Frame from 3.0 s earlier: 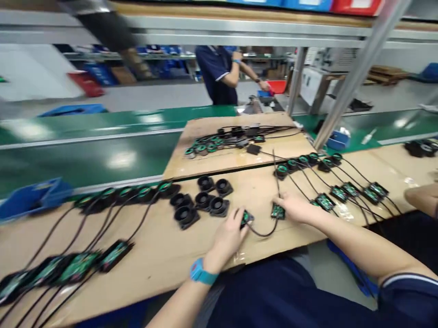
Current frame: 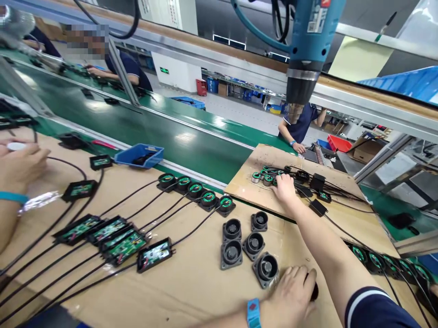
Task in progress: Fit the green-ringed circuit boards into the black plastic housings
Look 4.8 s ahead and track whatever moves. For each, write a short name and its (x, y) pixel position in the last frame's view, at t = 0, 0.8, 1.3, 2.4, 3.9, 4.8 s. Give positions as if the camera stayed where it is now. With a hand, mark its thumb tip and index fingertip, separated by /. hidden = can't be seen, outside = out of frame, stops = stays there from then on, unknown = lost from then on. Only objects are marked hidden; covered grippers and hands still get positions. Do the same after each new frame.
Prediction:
black plastic housing: (310, 289) (306, 278) (300, 281) (302, 292) (296, 294) (294, 295)
green-ringed circuit board with wired box: (279, 180) (295, 194) (335, 319) (325, 311) (309, 300) (305, 299)
left hand: (314, 310)/(316, 276) (309, 296)/(310, 265) (307, 297)/(305, 272) (312, 322)/(318, 294) (304, 311)/(309, 286) (306, 317)/(307, 288)
right hand: (274, 185)/(277, 180) (293, 198)/(296, 189) (336, 327)/(330, 308) (324, 324)/(327, 293) (310, 315)/(309, 289) (307, 315)/(305, 289)

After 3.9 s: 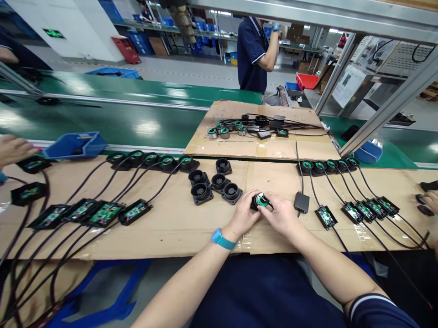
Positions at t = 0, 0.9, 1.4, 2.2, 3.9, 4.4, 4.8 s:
black plastic housing: (257, 201) (257, 203) (260, 203) (261, 207) (267, 201) (240, 213) (245, 222)
green-ringed circuit board with wired box: (261, 200) (261, 200) (262, 200) (263, 205) hidden (254, 212) (259, 218)
left hand: (261, 208)/(261, 192) (263, 210)/(262, 195) (265, 210)/(263, 195) (263, 213)/(266, 197) (271, 216)/(265, 203) (248, 215)/(242, 208) (255, 232)/(251, 212)
right hand: (262, 206)/(261, 193) (261, 208)/(261, 196) (280, 210)/(276, 208) (270, 211)/(267, 210) unknown

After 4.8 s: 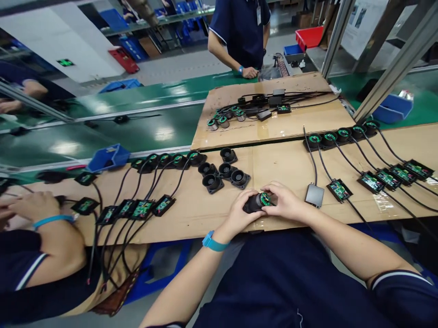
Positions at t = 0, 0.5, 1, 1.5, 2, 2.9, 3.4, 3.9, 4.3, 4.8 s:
black plastic housing: (253, 204) (253, 197) (251, 196) (251, 196) (250, 195) (248, 196) (249, 199) (248, 201) (248, 199) (248, 195)
green-ringed circuit board with wired box: (265, 199) (272, 188) (269, 188) (270, 188) (269, 188) (249, 192) (246, 196) (246, 199) (248, 197) (248, 194)
left hand: (263, 211)/(257, 194) (263, 207)/(252, 188) (257, 203)/(245, 185) (256, 201)/(246, 184) (256, 201)/(246, 185) (253, 201)/(247, 186) (252, 203)/(249, 187) (252, 204)/(250, 188) (254, 204)/(250, 188) (260, 212)/(241, 183)
right hand: (263, 209)/(259, 194) (271, 192)/(270, 184) (270, 194)/(269, 181) (274, 200)/(271, 186) (268, 193)/(264, 184) (249, 200)/(246, 180) (248, 202)/(242, 191) (248, 203)/(242, 195) (247, 207)/(246, 195) (249, 201)/(247, 193)

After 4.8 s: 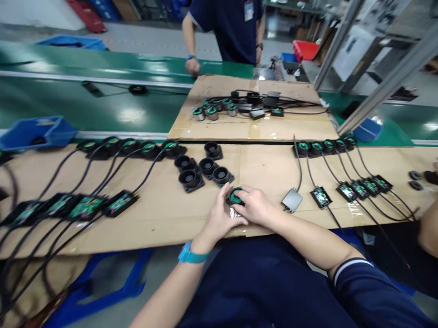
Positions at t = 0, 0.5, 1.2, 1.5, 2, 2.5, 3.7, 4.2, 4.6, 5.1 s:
black housing with fitted green board and wired box: (302, 148) (302, 148) (302, 148) (302, 148) (302, 148) (302, 148) (302, 148) (316, 150) (322, 149) (340, 151)
black plastic housing: (235, 197) (247, 179) (250, 187) (256, 179) (285, 154) (290, 152) (288, 151) (297, 150) (301, 150) (316, 151)
green-ringed circuit board with wired box: (235, 196) (248, 179) (251, 185) (258, 177) (291, 152) (292, 150) (290, 149) (300, 148) (305, 148) (320, 150)
black housing with fitted green board and wired box: (316, 148) (316, 148) (316, 148) (316, 148) (316, 148) (316, 148) (316, 148) (329, 148) (332, 148) (346, 152)
black housing with fitted green board and wired box: (328, 147) (328, 147) (328, 147) (328, 147) (328, 147) (328, 147) (328, 147) (341, 147) (345, 147) (363, 152)
left hand: (247, 217)/(228, 183) (227, 205)/(219, 184) (245, 204)/(234, 183) (259, 181)/(257, 167) (289, 157)/(290, 146) (294, 156)/(297, 145) (292, 156)/(296, 143) (294, 154)/(302, 147) (300, 153)/(305, 148) (315, 155)/(321, 151)
right hand: (235, 204)/(234, 195) (242, 191)/(244, 180) (280, 206)/(278, 181) (296, 214)/(297, 202) (296, 219)/(297, 206) (339, 188)/(336, 181) (345, 150)/(344, 142) (333, 154)/(337, 146) (336, 150)/(341, 144) (352, 154)/(358, 150)

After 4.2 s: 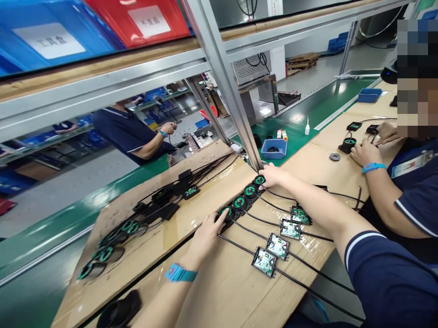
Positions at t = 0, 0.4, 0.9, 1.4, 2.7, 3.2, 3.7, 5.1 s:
black housing with fitted green board and wired box: (239, 204) (243, 200) (256, 192) (273, 178) (253, 193) (261, 192) (261, 185) (250, 195)
black plastic housing: (226, 215) (230, 211) (244, 201) (262, 185) (251, 194) stops
green-ringed circuit board with wired box: (226, 213) (229, 209) (244, 199) (261, 183) (248, 193) stops
black housing with fitted green board and wired box: (250, 192) (254, 190) (266, 183) (281, 170) (273, 175) stops
black housing with fitted green board and wired box: (259, 182) (263, 180) (278, 173) (292, 162) (282, 167) stops
left hand: (223, 224)/(227, 210) (228, 219)/(232, 206) (243, 210)/(247, 199) (261, 194)/(265, 185) (289, 275)/(277, 241) (282, 268)/(271, 239) (309, 249)/(297, 226) outside
right hand: (261, 191)/(261, 178) (260, 185)/(263, 174) (276, 177)/(280, 168) (290, 165)/(294, 158) (299, 250)/(294, 223) (297, 247)/(287, 224) (313, 221)/(298, 211) (263, 247)/(265, 231)

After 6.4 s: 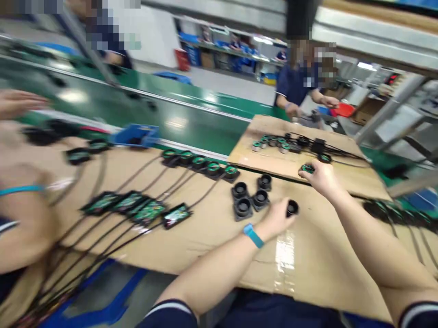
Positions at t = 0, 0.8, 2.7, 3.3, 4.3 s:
black plastic housing: (292, 209) (286, 209) (311, 211) (297, 216) (298, 216)
green-ringed circuit board with wired box: (307, 170) (326, 213) (315, 212) (306, 216) (304, 215)
left hand: (296, 218)/(295, 206) (295, 216)/(293, 202) (302, 218)/(292, 194) (292, 212)/(289, 196) (306, 231)/(304, 211)
right hand: (301, 174)/(304, 170) (312, 221)/(314, 206) (310, 217)/(309, 211) (298, 220)/(299, 211) (325, 207)/(324, 202)

